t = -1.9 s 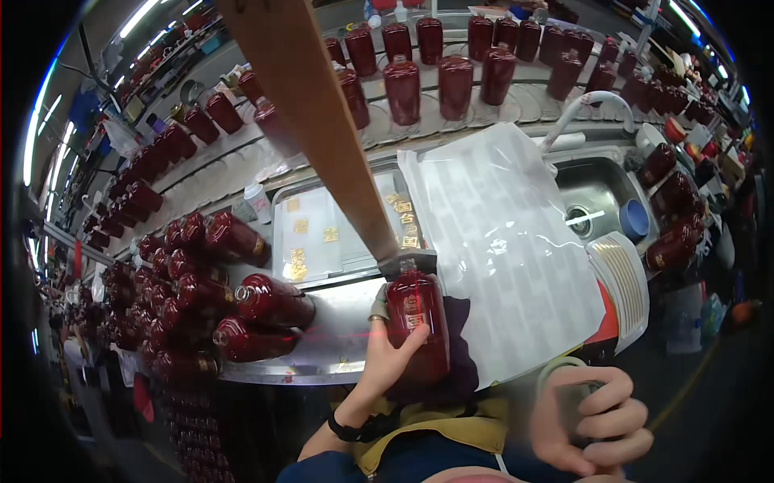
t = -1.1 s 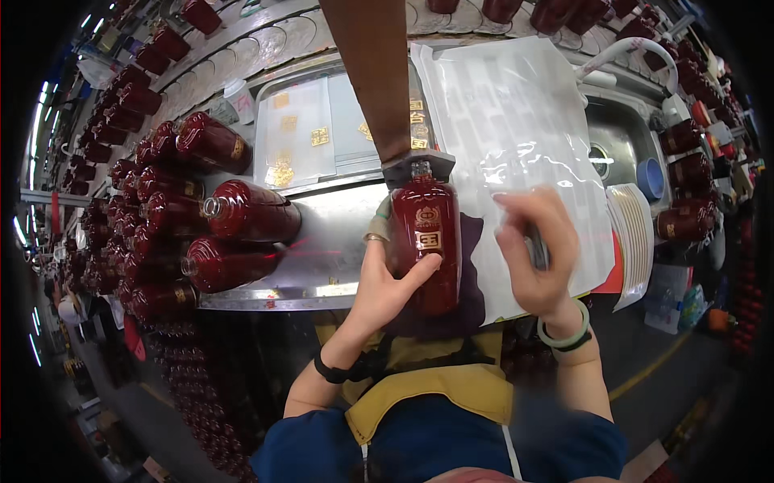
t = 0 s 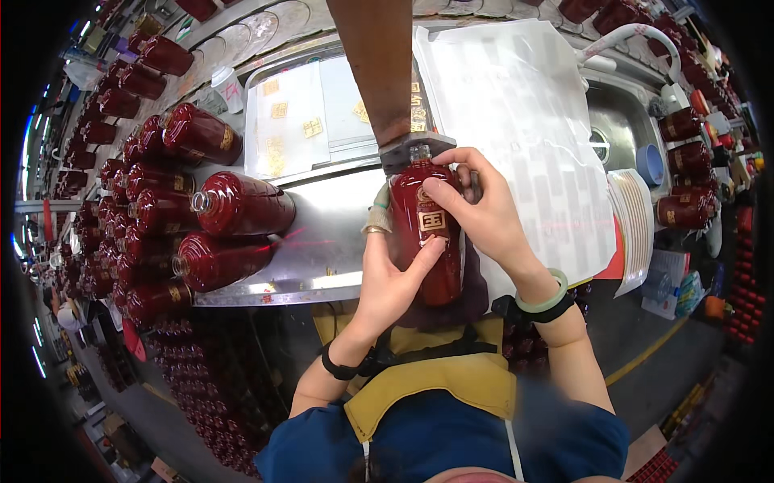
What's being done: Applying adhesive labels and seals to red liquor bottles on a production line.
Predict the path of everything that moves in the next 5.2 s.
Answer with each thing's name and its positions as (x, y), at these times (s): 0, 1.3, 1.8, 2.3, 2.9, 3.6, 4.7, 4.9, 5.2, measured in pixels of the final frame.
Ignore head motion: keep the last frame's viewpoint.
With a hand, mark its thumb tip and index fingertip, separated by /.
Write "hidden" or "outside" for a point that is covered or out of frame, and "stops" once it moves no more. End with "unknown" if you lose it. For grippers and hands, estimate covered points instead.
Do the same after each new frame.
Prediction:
dark green squeegee card: (474, 185) (484, 212) (483, 212) (484, 209) (483, 193) (481, 176) (482, 222) (482, 221) (478, 210)
left hand: (439, 241)/(400, 190) (417, 217)/(395, 177) (417, 216)/(395, 177) (420, 218)/(396, 178) (433, 223)/(395, 178) (432, 222)/(396, 178) (419, 233)/(394, 186) (419, 233)/(395, 186) (434, 242)/(396, 186)
right hand: (425, 189)/(436, 169) (439, 216)/(450, 168) (437, 216)/(448, 170) (439, 207)/(447, 168) unknown

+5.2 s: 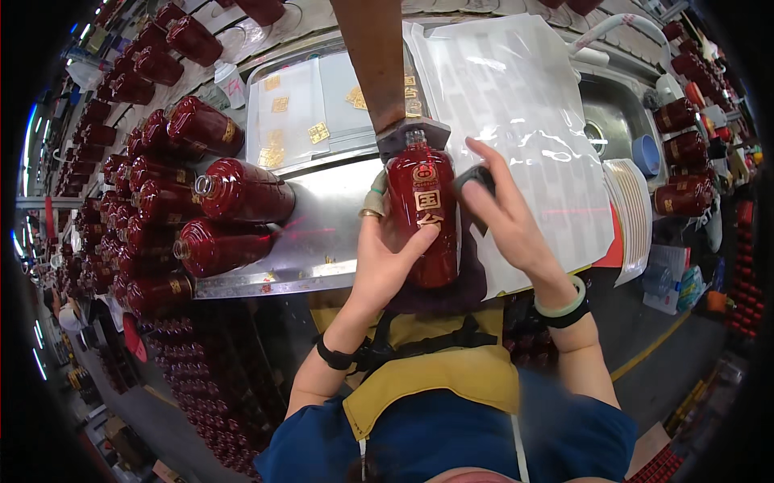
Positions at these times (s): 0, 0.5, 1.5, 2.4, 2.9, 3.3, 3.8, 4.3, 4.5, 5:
red liquor bottle with gold characters: (424, 211) (415, 197) (424, 215) stops
dark green squeegee card: (474, 193) (464, 198) (439, 210) (495, 173) (419, 137) (427, 168) (456, 202) (481, 193) (492, 190) (482, 180)
left hand: (431, 225)/(394, 173) (355, 210)/(358, 176) (366, 284)/(364, 184) (451, 267)/(416, 175) (350, 234)/(368, 165) (336, 244)/(370, 182) (460, 301)/(414, 215) (460, 284)/(424, 205) (462, 271)/(439, 196) (454, 237)/(428, 159)
right hand: (452, 199)/(465, 148) (437, 275)/(418, 270) (442, 226)/(440, 191) (498, 158)/(498, 141) (440, 165)/(420, 152) (455, 196)/(440, 186) (456, 191)/(459, 166) (483, 180)/(486, 162) (500, 179)/(500, 163) (495, 174)/(491, 154)

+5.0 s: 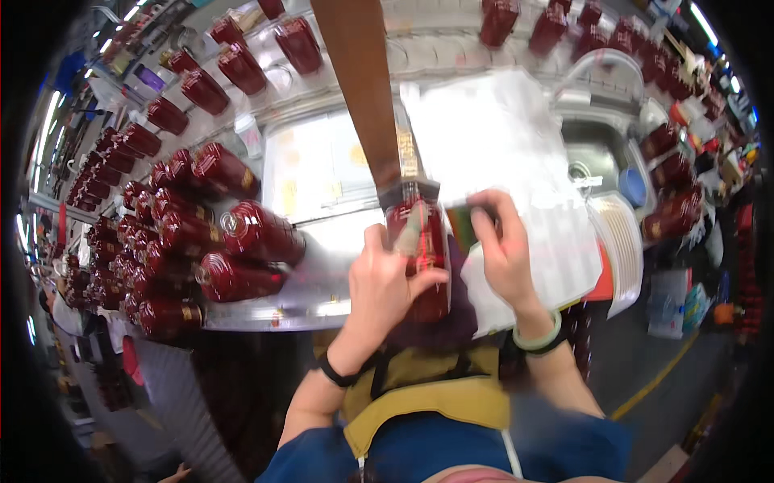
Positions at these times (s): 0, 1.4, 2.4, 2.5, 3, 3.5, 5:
dark green squeegee card: (467, 225) hidden hidden hidden (493, 397) (482, 393) (446, 213)
left hand: (446, 277)/(421, 209) (452, 273)/(423, 206) (450, 274)/(424, 206) (450, 273)/(424, 204) (450, 276)/(422, 208) (445, 273)/(420, 209) (441, 278)/(403, 221)
right hand: (478, 219)/(474, 202) (653, 429)/(608, 466) (529, 449)/(524, 417) (526, 450)/(522, 425) (504, 445)/(478, 458) (461, 432)/(407, 383) (446, 207)/(445, 191)

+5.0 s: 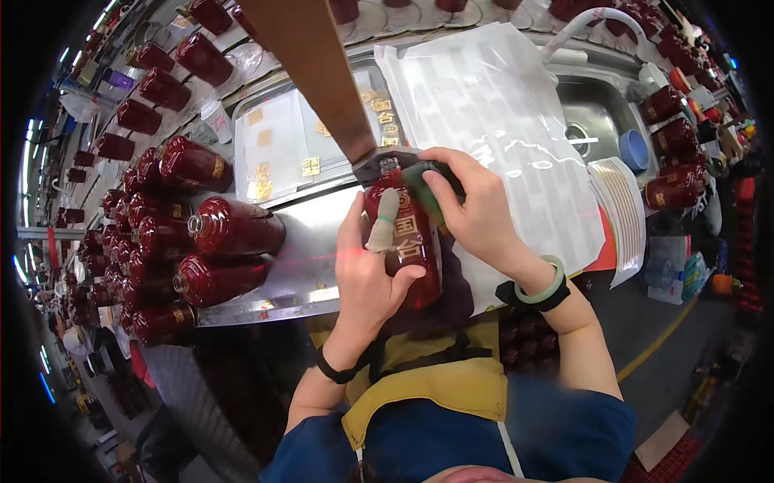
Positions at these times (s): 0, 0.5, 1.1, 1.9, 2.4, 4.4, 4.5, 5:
dark green squeegee card: (429, 188) (424, 171) (472, 242) (508, 301) (507, 299) (588, 148) (635, 229) (669, 366)
translucent white cover sheet: (496, 139) (496, 139) (496, 139) (503, 186) (502, 186) (504, 88) (568, 96) (673, 298)
left hand: (428, 264)/(382, 201) (393, 232)/(369, 191) (364, 277)/(364, 198) (352, 301)/(347, 219) unknown
right hand: (430, 182)/(427, 164) (441, 183)/(430, 168) (423, 304)/(409, 308) (500, 304)/(505, 293) (498, 300)/(502, 291) (578, 143)/(569, 121) (654, 133)/(649, 108) (685, 355)/(686, 350)

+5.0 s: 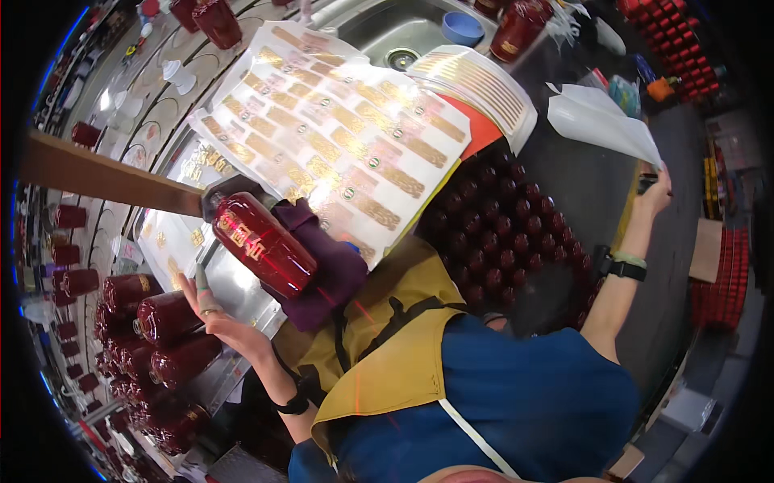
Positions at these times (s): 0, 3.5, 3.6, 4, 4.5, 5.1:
gold label strip with green seal: (440, 122) (440, 122) (440, 122) (440, 122) (439, 117) (364, 87)
left hand: (204, 330)/(195, 268) (134, 329)/(116, 304) (141, 331)/(122, 305) (198, 321)/(178, 297) (226, 306)/(210, 290) (250, 298)/(216, 275)
right hand: (655, 162)/(653, 157) outside outside (291, 15)/(289, 7) (402, 88)/(396, 70) (377, 42)/(379, 41)

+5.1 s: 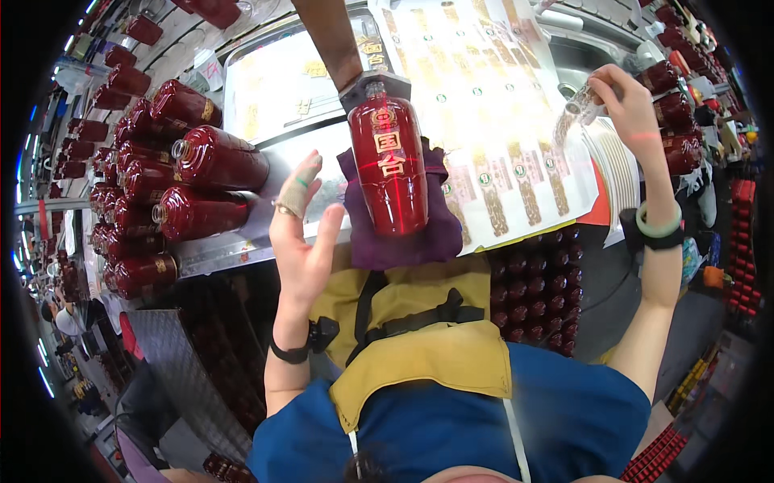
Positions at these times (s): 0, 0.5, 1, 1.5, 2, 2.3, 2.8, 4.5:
dark green squeegee card: hidden (541, 163) (470, 236) (509, 186) (543, 138) (561, 111) hidden hidden
gold label strip with green seal: (573, 115) (421, 202) (420, 245) (580, 54) (575, 87) (509, 113) (411, 231) (378, 193)
left hand: (341, 206)/(317, 158) (388, 201)/(386, 144) (407, 254)/(416, 201) (351, 222)/(336, 161) (346, 216)/(332, 164) (379, 158)/(380, 103) (364, 236)/(365, 205) unknown
right hand: (593, 85)/(592, 85) (490, 123)/(476, 109) (446, 261)/(425, 224) (575, 55)/(573, 52) (572, 80)/(581, 80) (515, 105)/(521, 105) (440, 226)/(449, 218) (438, 168)/(450, 174)

